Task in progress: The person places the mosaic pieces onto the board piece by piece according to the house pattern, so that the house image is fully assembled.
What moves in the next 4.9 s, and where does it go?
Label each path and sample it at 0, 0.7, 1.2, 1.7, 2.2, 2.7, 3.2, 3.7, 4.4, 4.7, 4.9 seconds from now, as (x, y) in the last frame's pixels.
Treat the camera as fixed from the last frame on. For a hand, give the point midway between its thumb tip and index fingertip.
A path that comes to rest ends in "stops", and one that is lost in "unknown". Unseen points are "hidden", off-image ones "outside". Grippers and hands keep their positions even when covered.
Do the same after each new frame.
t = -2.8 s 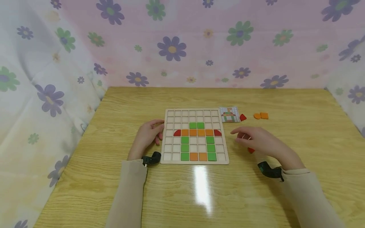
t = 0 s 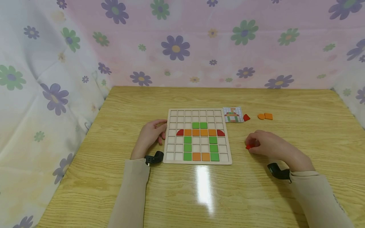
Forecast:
red quarter-circle tile: (249, 147) (248, 145) (247, 143) (239, 140) (229, 135) (221, 129) (217, 125) (213, 122) (211, 124) stops
right hand: (252, 149) (251, 147) (248, 145) (242, 142) (232, 135) (224, 128) (219, 123) (216, 121) (214, 124) stops

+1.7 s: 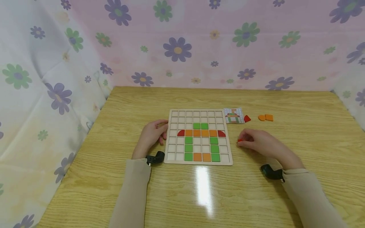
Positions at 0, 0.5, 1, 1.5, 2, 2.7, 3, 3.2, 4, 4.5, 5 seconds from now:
red quarter-circle tile: (240, 141) (230, 136) (222, 129) (218, 125) (214, 123) (212, 125) stops
right hand: (242, 143) (233, 136) (225, 129) (220, 124) (217, 122) (215, 124) (215, 124) (214, 125) (217, 127) (217, 126) (219, 123)

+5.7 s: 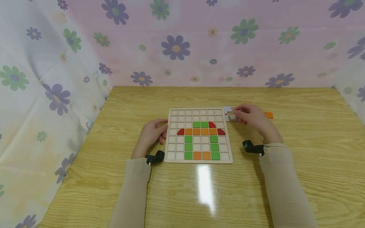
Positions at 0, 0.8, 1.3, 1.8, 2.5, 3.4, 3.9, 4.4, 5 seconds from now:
red quarter-circle tile: (246, 117) (246, 117) (246, 117) (248, 116) (247, 118) (248, 120) (248, 118) (250, 111) (229, 112)
right hand: (237, 111) (250, 113) (251, 116) (252, 118) (252, 121) (251, 122) (251, 121) (251, 114) (230, 113)

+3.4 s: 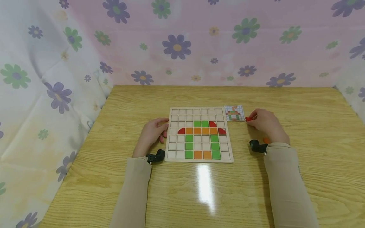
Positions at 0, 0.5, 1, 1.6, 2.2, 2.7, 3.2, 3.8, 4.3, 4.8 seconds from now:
red quarter-circle tile: (249, 119) (249, 118) (251, 111) (230, 112) (212, 115) (199, 115) (190, 119) (188, 123) stops
right hand: (252, 122) (252, 120) (251, 113) (231, 113) (213, 114) (202, 112) (194, 117) (192, 121) (191, 120) (195, 115)

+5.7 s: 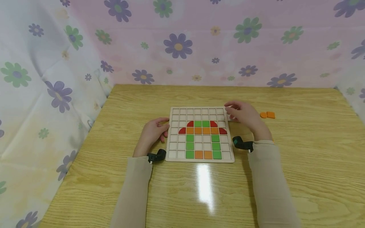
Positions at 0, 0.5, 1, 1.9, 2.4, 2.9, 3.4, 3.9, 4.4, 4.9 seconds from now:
orange square tile: (271, 115) (271, 115) (271, 115) (268, 116) (264, 114) (265, 113) (261, 111) (262, 113) (262, 107) (247, 104)
orange round tile: (263, 115) (263, 115) (263, 115) (259, 114) (256, 113) (253, 112) stops
right hand: (228, 107) (261, 101) (276, 106) (270, 115) (271, 114) (273, 115) (271, 112) (265, 112) (266, 106) (251, 102)

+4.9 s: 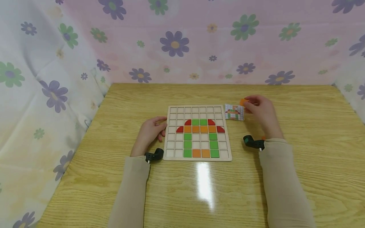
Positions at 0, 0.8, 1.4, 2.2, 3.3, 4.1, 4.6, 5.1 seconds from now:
orange square tile: (244, 102) (214, 110) (209, 113) (204, 115) stops
right hand: (248, 100) (218, 109) (212, 112) (208, 113) (214, 109) (236, 105) (246, 104) (250, 104)

